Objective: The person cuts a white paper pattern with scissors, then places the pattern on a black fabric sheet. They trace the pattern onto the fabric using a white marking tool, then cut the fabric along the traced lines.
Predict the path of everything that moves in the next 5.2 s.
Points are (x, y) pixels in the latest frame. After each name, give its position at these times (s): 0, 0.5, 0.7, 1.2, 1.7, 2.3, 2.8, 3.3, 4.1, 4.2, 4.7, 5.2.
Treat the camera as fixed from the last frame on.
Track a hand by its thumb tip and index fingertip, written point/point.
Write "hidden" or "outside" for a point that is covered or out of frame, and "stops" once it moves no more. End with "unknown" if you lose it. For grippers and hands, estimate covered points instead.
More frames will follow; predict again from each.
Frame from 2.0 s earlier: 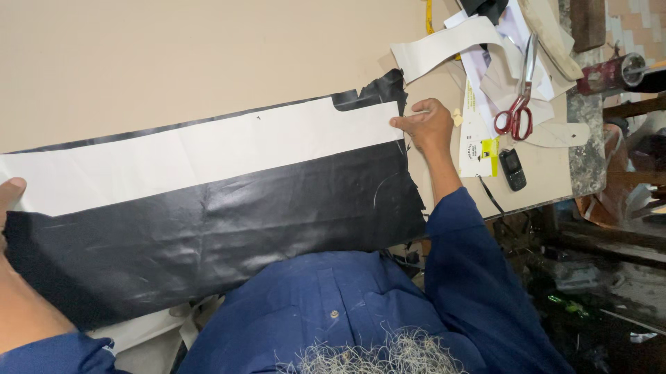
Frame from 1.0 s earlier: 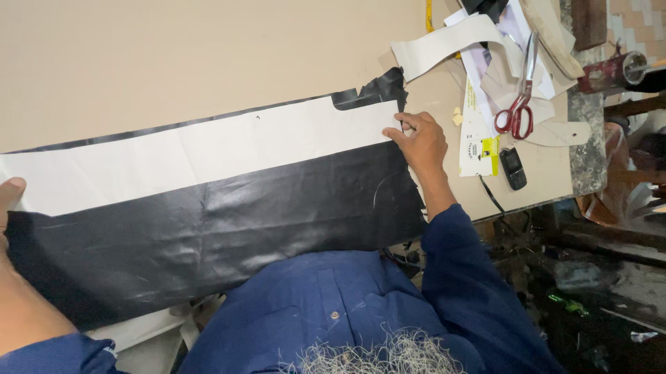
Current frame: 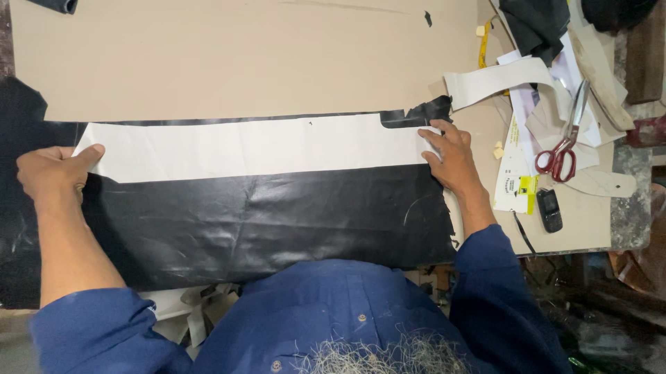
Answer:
long white paper pattern: (255, 148) (253, 148) (253, 149) (256, 149) (263, 152) (264, 146) (254, 144) (271, 147) (233, 159) (234, 160) (237, 163) (240, 165)
pale yellow marking chalk: (497, 152) (497, 152) (497, 152) (497, 152) (497, 152) (497, 152) (497, 152) (493, 149) (366, 124) (365, 124) (363, 117) (371, 126)
left hand: (97, 149)/(84, 158) (95, 148)/(83, 154) (94, 151)/(82, 154) (96, 152)/(81, 160) (95, 157)/(76, 166) (137, 154)/(97, 154) (388, 169)/(385, 141) (402, 182)/(394, 148) (399, 192)/(386, 154) stops
right hand: (426, 157)/(420, 133) (426, 159)/(420, 137) (425, 158)/(420, 136) (426, 158)/(422, 137) (418, 162)/(413, 141) (423, 157)/(422, 132) (413, 154)/(412, 130) (471, 160)/(485, 143) (370, 126)/(370, 120) (369, 126)/(369, 121) (366, 117)/(366, 114) (376, 127)/(374, 120)

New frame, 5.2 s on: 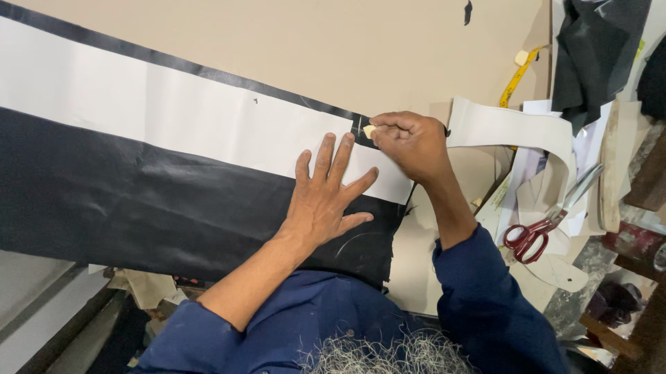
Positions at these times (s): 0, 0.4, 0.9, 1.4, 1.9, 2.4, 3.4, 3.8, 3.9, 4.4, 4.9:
long white paper pattern: (187, 116) (193, 113) (193, 115) (194, 120) (199, 121) (204, 118) (187, 113) (187, 113) (189, 111) (177, 116) (180, 88)
pale yellow marking chalk: (369, 131) (366, 133) (380, 141) (389, 142) (402, 146) (433, 162) (359, 121) (353, 117) (376, 125) (396, 149) (394, 127)
left hand: (370, 218)/(376, 170) (371, 219)/(376, 170) (371, 220)/(378, 172) (371, 221)/(380, 172) (372, 222)/(379, 171) (373, 220)/(382, 171) (373, 222)/(384, 175) (374, 220)/(384, 173) (374, 221)/(385, 174) (340, 180)/(352, 154) (305, 152)/(313, 120)
right hand: (375, 133)/(376, 122) (373, 134)/(371, 125) (389, 143)/(384, 134) (399, 146)/(395, 138) (412, 150)/(408, 142) (438, 168)/(443, 156) (365, 128)/(364, 115) (361, 127)/(360, 116) (381, 134)/(378, 123) (394, 149)/(398, 143) (391, 130)/(400, 125)

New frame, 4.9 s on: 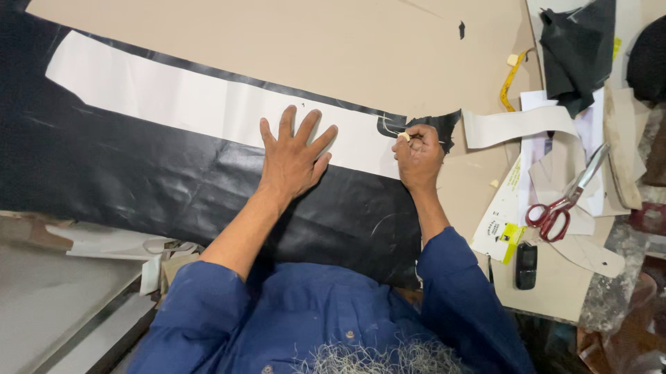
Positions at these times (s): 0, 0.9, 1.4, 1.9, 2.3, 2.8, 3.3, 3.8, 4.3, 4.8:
long white paper pattern: (227, 110) (223, 111) (224, 111) (229, 108) (237, 109) (214, 122) (201, 138) (180, 146) stops
pale yellow marking chalk: (404, 136) (345, 105) (352, 106) (309, 90) (344, 90) (342, 100) (239, 93) (38, 108) (47, 116) (74, 71)
left hand: (328, 159)/(334, 130) (333, 174)/(335, 134) (334, 175)/(337, 133) (335, 175)/(337, 133) (323, 162)/(320, 121) (134, 125)/(94, 88) (170, 137)/(107, 99) (173, 144)/(113, 111) (176, 144)/(122, 111) (171, 140)/(105, 101)
right hand: (401, 137)/(409, 133) (349, 108)/(347, 101) (356, 109)/(355, 102) (318, 92)/(318, 82) (342, 93)/(347, 87) (342, 105)/(348, 96) (240, 96)/(236, 87) (44, 106)/(38, 102) (61, 110)/(49, 110) (88, 69)/(71, 64)

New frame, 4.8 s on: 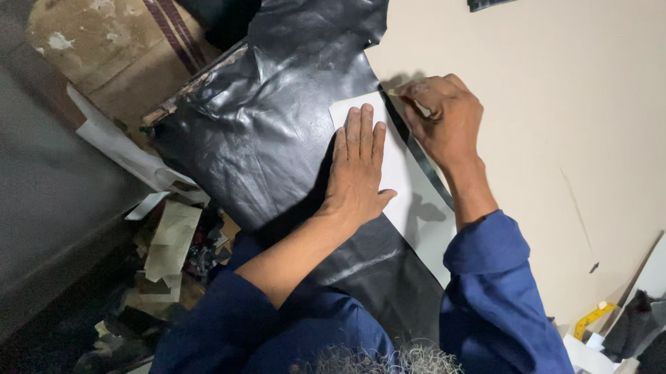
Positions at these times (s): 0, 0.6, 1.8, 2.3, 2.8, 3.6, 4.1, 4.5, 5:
long white paper pattern: (418, 211) (421, 213) (425, 196) (428, 206) (426, 197) (418, 185) (422, 194) (430, 198) (436, 196)
pale yellow marking chalk: (394, 93) (394, 106) (420, 220) (475, 255) (473, 244) (448, 175) (477, 212) (500, 245) (461, 214)
left hand: (394, 189)/(376, 120) (394, 189)/(377, 120) (393, 185)/(373, 107) (400, 182)/(380, 101) (409, 193)/(407, 169) (414, 210)/(404, 164) (413, 210)/(400, 166) (422, 213)/(408, 164) (430, 220)/(416, 164)
right hand: (405, 102)/(404, 92) (397, 110)/(400, 99) (421, 220)/(426, 220) (474, 257)/(476, 254) (474, 245)/(478, 242) (448, 184)/(454, 179) (476, 219)/(483, 217) (497, 246)/(503, 246) (460, 218)/(466, 207)

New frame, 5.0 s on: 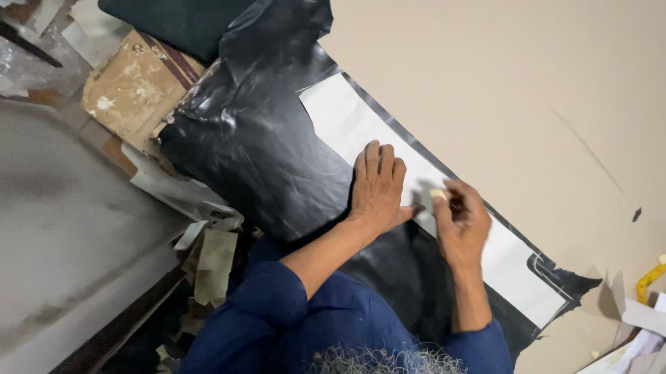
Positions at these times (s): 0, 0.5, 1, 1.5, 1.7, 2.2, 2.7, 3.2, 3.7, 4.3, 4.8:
long white paper pattern: (419, 184) (426, 196) (428, 196) (418, 216) (410, 177) (437, 170) (420, 163) (410, 154) (402, 164) (432, 181) (432, 181)
pale yellow marking chalk: (438, 194) (316, 148) (311, 130) (371, 108) (451, 184) (542, 361) hidden hidden hidden hidden hidden
black mobile phone: outside outside outside outside outside outside outside (467, 204) (466, 219) stops
left hand: (420, 208)/(393, 158) (407, 207)/(403, 185) (413, 216)/(402, 187) (415, 221)/(397, 175) (424, 203)/(393, 154) (434, 178)/(402, 127) (418, 165)/(390, 117) (397, 175)/(381, 126) (403, 163)/(388, 126) (573, 361)/(552, 345) (586, 354)/(574, 351)
right hand: (437, 198)/(443, 187) (316, 148)/(318, 140) (312, 129)/(316, 125) (371, 121)/(374, 107) (453, 189)/(456, 181) (558, 361)/(557, 357) outside (462, 224)/(485, 211) (564, 306)/(573, 300) (582, 343)/(606, 353) (608, 348)/(615, 349)

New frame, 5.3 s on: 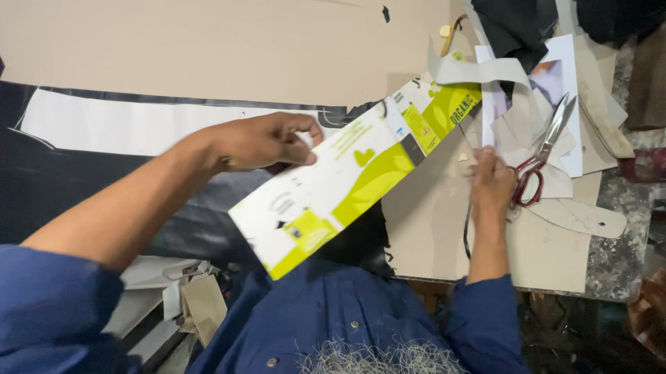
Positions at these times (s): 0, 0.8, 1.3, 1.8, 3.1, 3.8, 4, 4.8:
green and white printed cardboard strip: (359, 166) (258, 225) (265, 213) (263, 216) (260, 218) (268, 221) (270, 220) (263, 213)
left hand: (310, 161)/(314, 158) (137, 226)/(135, 210) (143, 195)/(128, 190) (136, 199)/(120, 194) (139, 207)/(124, 206) (147, 207)/(131, 206) (147, 207)/(134, 206) (142, 196)/(124, 193)
right hand: (485, 149)/(473, 154) (394, 237)/(402, 226) (399, 226)/(409, 209) (392, 224)/(404, 208) (398, 222)/(410, 208) (400, 224)/(411, 209) (397, 223)/(408, 209) (395, 221)/(407, 207)

